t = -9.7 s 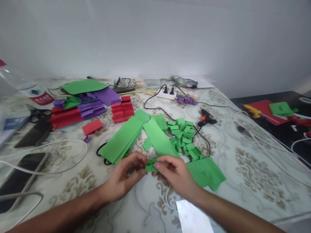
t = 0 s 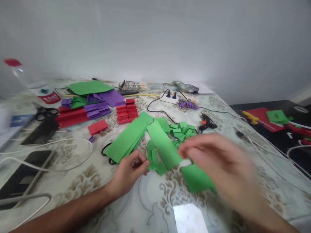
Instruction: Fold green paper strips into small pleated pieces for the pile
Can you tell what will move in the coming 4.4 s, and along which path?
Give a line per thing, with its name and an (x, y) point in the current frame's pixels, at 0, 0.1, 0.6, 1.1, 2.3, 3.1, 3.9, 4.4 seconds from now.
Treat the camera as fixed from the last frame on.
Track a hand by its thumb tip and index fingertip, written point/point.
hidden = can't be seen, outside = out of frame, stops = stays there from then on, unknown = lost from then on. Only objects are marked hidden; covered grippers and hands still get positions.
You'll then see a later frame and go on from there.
small pleated green paper strip: (152, 159) (153, 159) (153, 158) (154, 159) (154, 159) (154, 157) (153, 166) (154, 164)
left hand: (150, 161)/(145, 166) (150, 161)/(145, 166) (149, 162)/(146, 166) (150, 163)/(148, 162) (152, 164)/(147, 164) (152, 163)/(145, 158) (152, 165)/(151, 163) (150, 163)/(148, 163)

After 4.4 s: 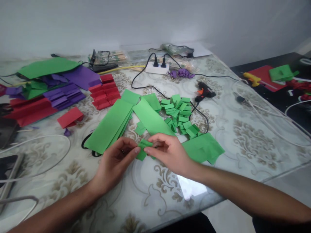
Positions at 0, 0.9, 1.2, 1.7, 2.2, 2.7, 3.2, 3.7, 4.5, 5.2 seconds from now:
small pleated green paper strip: (143, 149) (144, 153) (143, 153) (143, 155) (142, 155) (141, 156) (142, 155) (142, 153) (141, 149) (141, 151)
left hand: (139, 148)/(137, 148) (139, 151)/(138, 155) (139, 150)/(137, 154) (140, 152)/(138, 156) (140, 152)/(137, 154) (140, 153)/(139, 154) (139, 151)/(138, 155) (139, 149)/(138, 152) (135, 145)/(135, 159) (133, 147)/(133, 146)
right hand: (143, 150)/(146, 143) (141, 153)/(147, 143) (140, 151)/(149, 152) (141, 152)/(147, 155) (140, 154)/(146, 154) (140, 155)/(145, 156) (140, 152)/(146, 154) (141, 149)/(147, 150) (146, 154)/(148, 141) (147, 153)/(148, 154)

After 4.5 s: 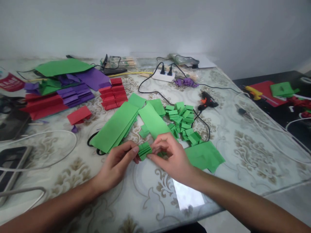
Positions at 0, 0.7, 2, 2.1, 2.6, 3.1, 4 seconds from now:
small pleated green paper strip: (144, 151) (145, 153) (148, 157) (147, 151) (145, 150) stops
left hand: (139, 147)/(138, 161) (137, 148)/(138, 147) (143, 158)/(144, 154) (142, 155)/(142, 152) (142, 152)/(142, 151) (141, 150)/(138, 154) (142, 152)/(135, 155)
right hand: (149, 156)/(152, 144) (150, 156)/(151, 157) (150, 150)/(150, 147) (150, 149)/(149, 145) (146, 153)/(148, 150) (144, 154)/(148, 151) (145, 152)/(151, 152)

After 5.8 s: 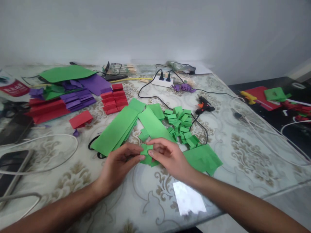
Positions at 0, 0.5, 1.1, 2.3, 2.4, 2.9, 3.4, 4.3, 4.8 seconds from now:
long flat green paper strip: (115, 131) (115, 131) (115, 131) (115, 131) (115, 131) (115, 131) (115, 131) (116, 125) (98, 125)
black-handled scissors: (94, 146) (94, 146) (94, 146) (94, 146) (94, 146) (94, 146) (94, 146) (106, 146) (110, 137)
left hand: (145, 157)/(142, 151) (145, 159)/(144, 155) (143, 158)/(145, 157) (141, 154)/(135, 152) (142, 155)/(135, 152) (141, 151)/(136, 147) (148, 148)/(146, 144) (105, 138)/(105, 132) (104, 141)/(107, 142)
right hand: (148, 152)/(146, 145) (147, 153)/(144, 146) (147, 154)/(148, 147) (147, 157)/(147, 153) (147, 157)/(147, 155) (151, 157)/(146, 147) (150, 158)/(154, 143) (148, 163)/(153, 151) (152, 152)/(154, 152)

